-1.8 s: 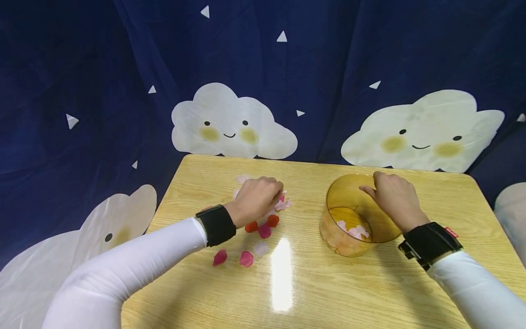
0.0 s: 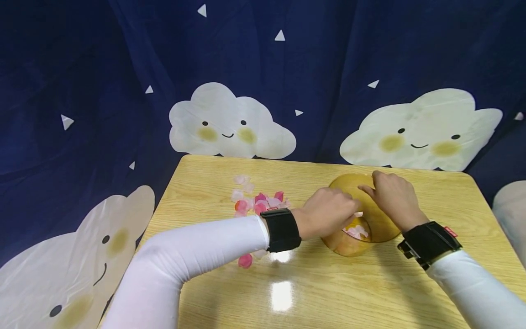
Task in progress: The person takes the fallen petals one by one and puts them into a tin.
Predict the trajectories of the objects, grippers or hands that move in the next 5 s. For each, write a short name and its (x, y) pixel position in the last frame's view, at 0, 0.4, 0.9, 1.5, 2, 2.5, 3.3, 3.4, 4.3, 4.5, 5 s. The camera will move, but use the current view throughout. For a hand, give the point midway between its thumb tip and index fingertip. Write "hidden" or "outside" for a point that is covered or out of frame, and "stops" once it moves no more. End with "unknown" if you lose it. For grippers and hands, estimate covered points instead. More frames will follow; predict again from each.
pale pink petal: (238, 195) (238, 195) (238, 195) (239, 194) (239, 194) (243, 189) (361, 204) (364, 210) hidden hidden hidden
left hand: (354, 214) (349, 214) (314, 175) (251, 181) (236, 199) (239, 191) (351, 201) (355, 206) (313, 172) (275, 175) (236, 191)

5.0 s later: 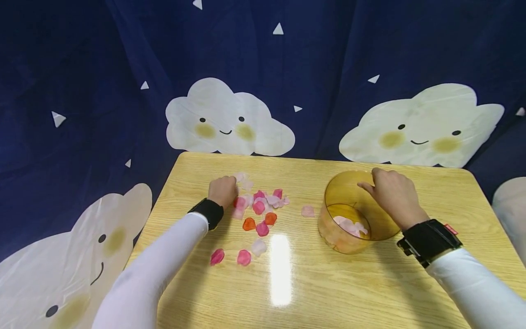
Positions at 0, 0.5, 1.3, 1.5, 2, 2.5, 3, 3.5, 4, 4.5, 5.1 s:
pale pink petal: (240, 177) (240, 179) (335, 183) hidden hidden hidden hidden hidden hidden hidden hidden
pink petal: (241, 203) (241, 203) (241, 203) (241, 203) (241, 203) (241, 203) (240, 203) (240, 204) (242, 195) (275, 170) (349, 200)
left hand: (234, 188) (237, 185) (330, 185) (342, 207) (351, 219) (305, 175) (247, 193) (239, 205) (239, 196) (272, 173) (346, 198)

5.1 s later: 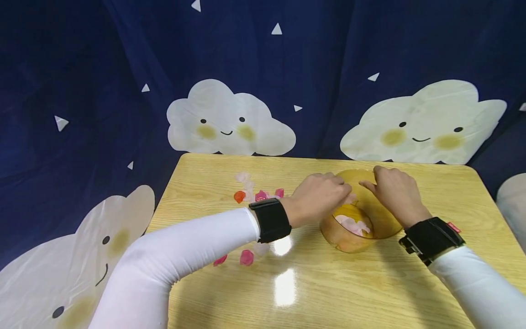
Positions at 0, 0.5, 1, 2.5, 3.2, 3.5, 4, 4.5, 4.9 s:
light pink petal: hidden hidden hidden (255, 197) (336, 183) (349, 201) (353, 211) stops
left hand: (347, 197) (341, 209) (294, 186) (257, 194) (339, 184) (347, 202) (342, 194) (278, 177) (248, 193)

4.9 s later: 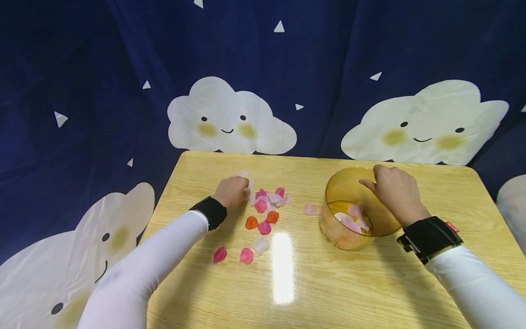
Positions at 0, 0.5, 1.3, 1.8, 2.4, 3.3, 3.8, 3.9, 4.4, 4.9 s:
red petal: (241, 195) (242, 196) (264, 169) hidden hidden (336, 208) stops
pale pink petal: hidden hidden hidden (244, 195) (244, 195) (244, 195) (246, 194) (246, 194) (250, 184) (333, 181)
left hand: (248, 192) (240, 196) (263, 173) (342, 181) (354, 215) (252, 184) (243, 198) (243, 198) (247, 181) (327, 181)

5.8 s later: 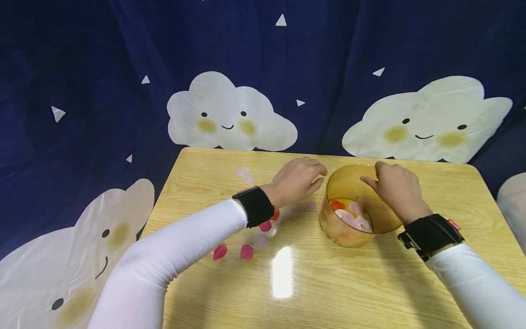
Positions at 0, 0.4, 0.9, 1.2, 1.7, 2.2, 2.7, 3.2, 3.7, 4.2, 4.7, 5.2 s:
pale pink petal: (249, 180) (251, 181) (253, 181) (252, 181) (272, 186) (300, 192) (342, 201) hidden hidden hidden hidden hidden
pale pink petal: (242, 172) (242, 172) (242, 172) (242, 172) (242, 172) (242, 172) (242, 172) (244, 173) (245, 174) (244, 180) (278, 182) (342, 185)
left hand: (324, 179) (268, 172) (252, 184) (249, 186) (267, 160) (339, 188) (343, 200) (272, 165) (243, 176) (242, 179) (269, 162) (335, 184)

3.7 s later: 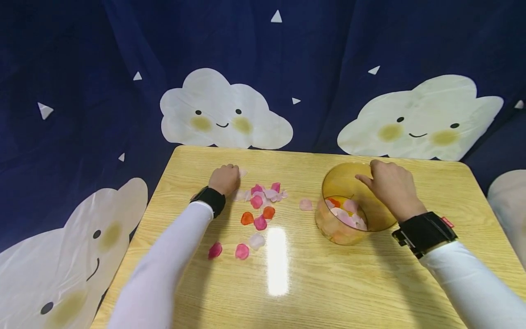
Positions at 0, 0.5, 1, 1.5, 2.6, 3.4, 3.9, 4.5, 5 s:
pale pink petal: (240, 173) (239, 178) (274, 180) (338, 184) hidden hidden hidden hidden hidden
pale pink petal: hidden hidden hidden (240, 181) hidden (244, 184) (245, 185) (320, 165) hidden
left hand: (238, 175) (237, 177) (264, 161) (331, 183) (290, 168) (243, 186) (243, 184) (318, 169) (359, 223)

